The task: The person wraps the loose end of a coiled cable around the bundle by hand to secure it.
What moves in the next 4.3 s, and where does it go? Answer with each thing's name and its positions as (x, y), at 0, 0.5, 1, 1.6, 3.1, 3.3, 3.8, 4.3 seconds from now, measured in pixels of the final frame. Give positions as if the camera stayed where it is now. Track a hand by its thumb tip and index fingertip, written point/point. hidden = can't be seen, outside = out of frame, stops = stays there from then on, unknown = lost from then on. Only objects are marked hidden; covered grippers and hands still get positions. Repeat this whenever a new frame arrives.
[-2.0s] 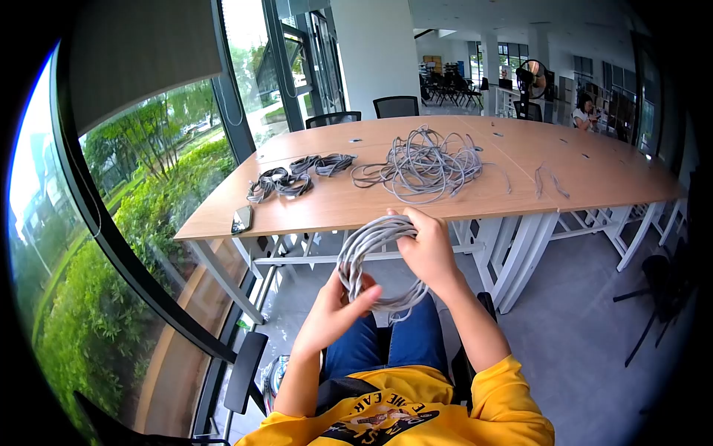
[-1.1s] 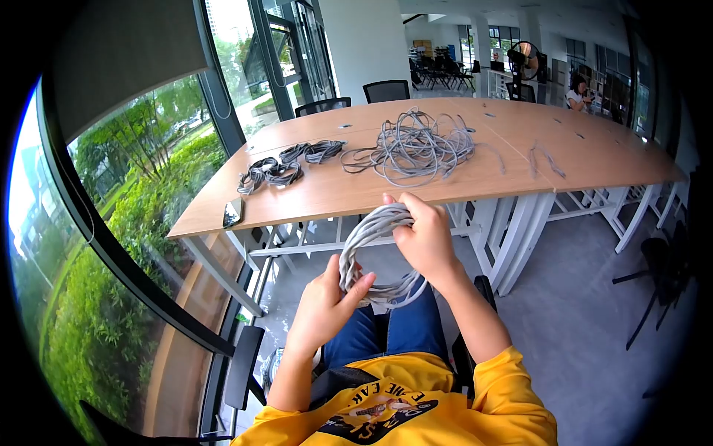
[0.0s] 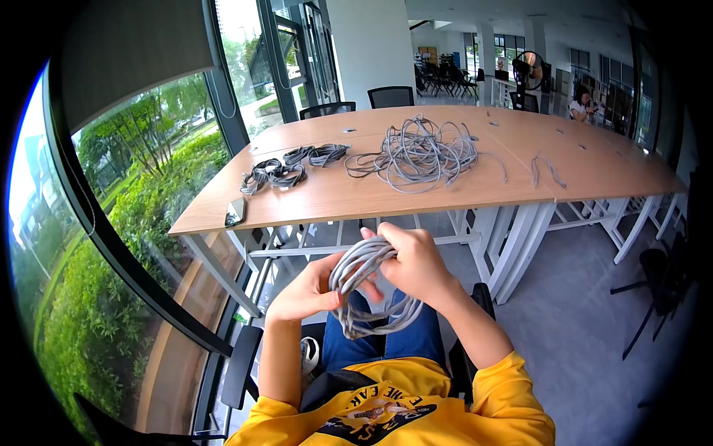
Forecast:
coiled gray cable: (375, 287) (371, 286) (348, 290) (347, 285) (326, 268) (326, 267) (227, 252) (315, 254)
left hand: (342, 302)/(369, 269) (355, 294)/(391, 274) (305, 270)/(346, 236) (317, 273)/(344, 232) (341, 279)/(320, 214) (337, 292)/(316, 212) (243, 254)/(191, 214) (336, 255)/(338, 226)
right hand: (374, 242)/(386, 245) (363, 238)/(388, 246) (361, 276)/(365, 272) (350, 276)/(366, 286) (355, 260)/(352, 268) (354, 262)/(360, 276) (373, 267)/(371, 271) (352, 272)/(351, 260)

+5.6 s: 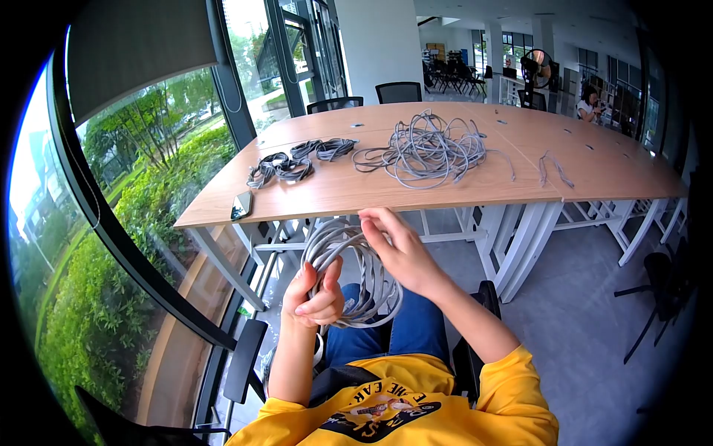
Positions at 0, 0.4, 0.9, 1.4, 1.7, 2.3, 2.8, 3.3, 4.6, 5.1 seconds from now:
coiled gray cable: (352, 273) (350, 274) (360, 266) (370, 270) (366, 276) (365, 275) (368, 271) (373, 268) stops
left hand: (298, 259)/(322, 287) (299, 271)/(317, 281) (321, 244)/(337, 258) (304, 244)/(335, 287) (301, 244)/(325, 294) (315, 243)/(319, 287) (309, 238)/(325, 285) (334, 251)/(351, 280) (327, 253)/(372, 283) (329, 256)/(368, 284)
right hand: (356, 235)/(366, 215) (355, 258)/(356, 246) (383, 219)/(372, 254) (401, 209)/(393, 248) (388, 221)/(376, 245) (358, 249)/(381, 240) (361, 243)/(380, 230) (364, 237)/(381, 227) (367, 241)/(376, 229) (363, 243)/(381, 229)

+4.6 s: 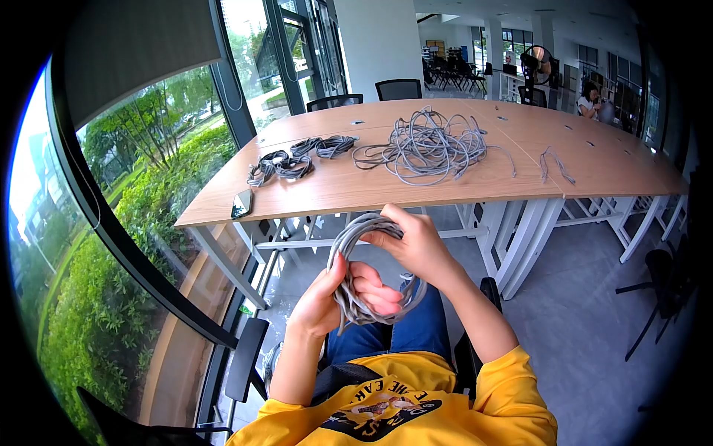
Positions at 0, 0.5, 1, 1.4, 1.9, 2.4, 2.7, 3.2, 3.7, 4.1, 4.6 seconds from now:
coiled gray cable: (377, 269) (376, 270) (363, 276) (313, 249) (229, 246) (237, 238) (245, 239) (299, 233) (291, 234) (296, 235) (300, 236)
left hand: (326, 251)/(372, 281) (329, 254)/(368, 281) (304, 255)/(370, 240) (238, 251)/(269, 205) (184, 263)/(178, 217) (238, 232)/(215, 208) (248, 234)/(227, 207) (349, 254)/(324, 209) (347, 257)/(319, 211) (352, 262)/(324, 213) (356, 271)/(336, 221)
right hand: (366, 238)/(376, 226) (363, 240)/(381, 226) (357, 245)/(369, 235) (375, 254)/(365, 267) (375, 267)/(381, 274) (369, 268)/(376, 265) (373, 257)/(376, 261) (366, 259)/(370, 267) (374, 263)/(370, 254) (372, 269)/(375, 268) (369, 273)/(371, 267)

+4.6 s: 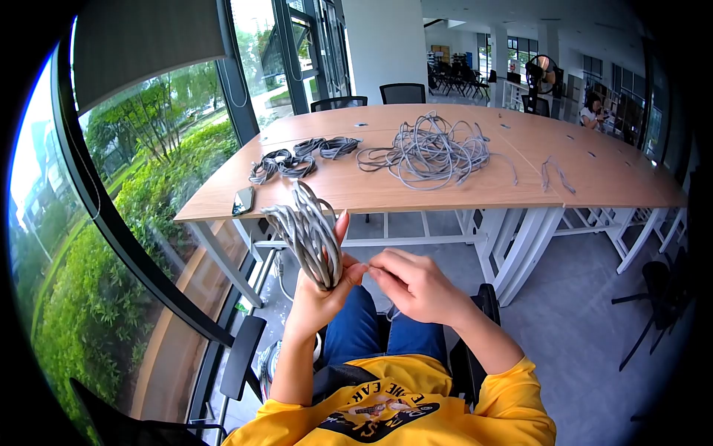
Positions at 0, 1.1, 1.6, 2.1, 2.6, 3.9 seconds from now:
coiled gray cable: (306, 235) (291, 241) (302, 237) (305, 234) (313, 238) (300, 244)
left hand: (361, 271)/(343, 221) (353, 274)/(321, 218) (352, 267)/(326, 213) (357, 267)/(354, 251) (363, 270)/(346, 220) (250, 244)/(263, 206)
right hand: (375, 274)/(377, 269) (377, 285)/(384, 274) (376, 278)/(381, 269) (377, 271)/(378, 280) (374, 272)/(375, 285) (416, 246)/(428, 232)

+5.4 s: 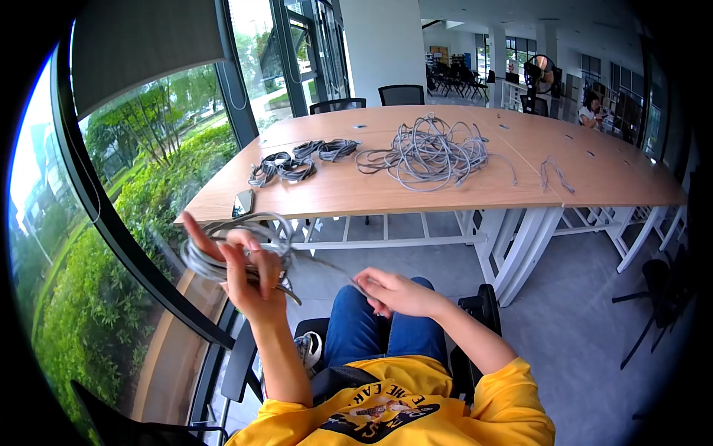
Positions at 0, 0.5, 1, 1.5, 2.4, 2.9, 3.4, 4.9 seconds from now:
coiled gray cable: (237, 248) (304, 237) (348, 265) (356, 276) (371, 270) (368, 276) (348, 280) (245, 243)
left hand: (219, 249)/(192, 214) (350, 248)/(346, 220) (303, 238)/(323, 269) (293, 257)/(307, 302) (310, 242)/(334, 274) (317, 250)/(329, 294) (274, 266)/(338, 239) (231, 247)/(219, 215)
right hand: (363, 286)/(357, 286) (360, 279)/(367, 270) (372, 235)/(379, 238) (346, 222)/(351, 208) (375, 237)/(349, 203) (373, 240)/(363, 225) (346, 255)/(355, 241) (383, 278)/(381, 269)

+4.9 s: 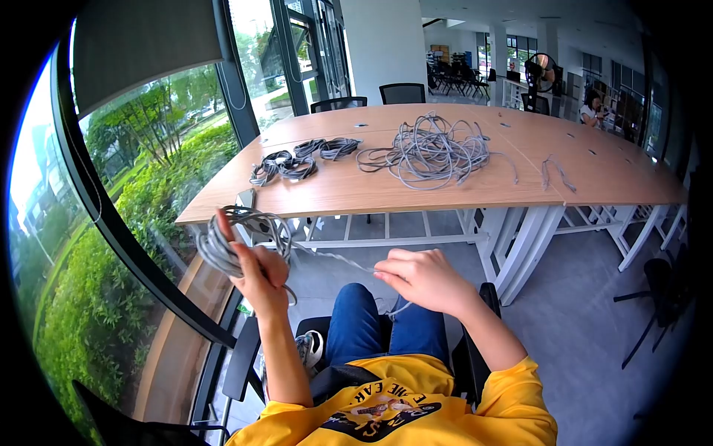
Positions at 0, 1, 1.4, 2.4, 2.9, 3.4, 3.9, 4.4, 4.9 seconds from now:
coiled gray cable: (245, 242) (350, 261) (361, 271) (352, 273) (358, 256) (356, 256) (361, 257) (365, 258) (377, 263)
left hand: (232, 246)/(220, 214) (321, 244)/(350, 264) (291, 245)/(321, 287) (279, 296)/(318, 321) (321, 251)/(322, 213) (315, 247)/(321, 213) (316, 246)/(326, 213) (337, 253)/(334, 219) (315, 241)/(354, 268)
right hand: (384, 276)/(382, 267) (373, 236)/(372, 233) (370, 221)/(398, 226) (352, 251)/(356, 211) (371, 228)/(361, 199) (380, 239)/(360, 182) (382, 237)/(361, 201) (389, 226)/(370, 202) (392, 229)/(372, 207)

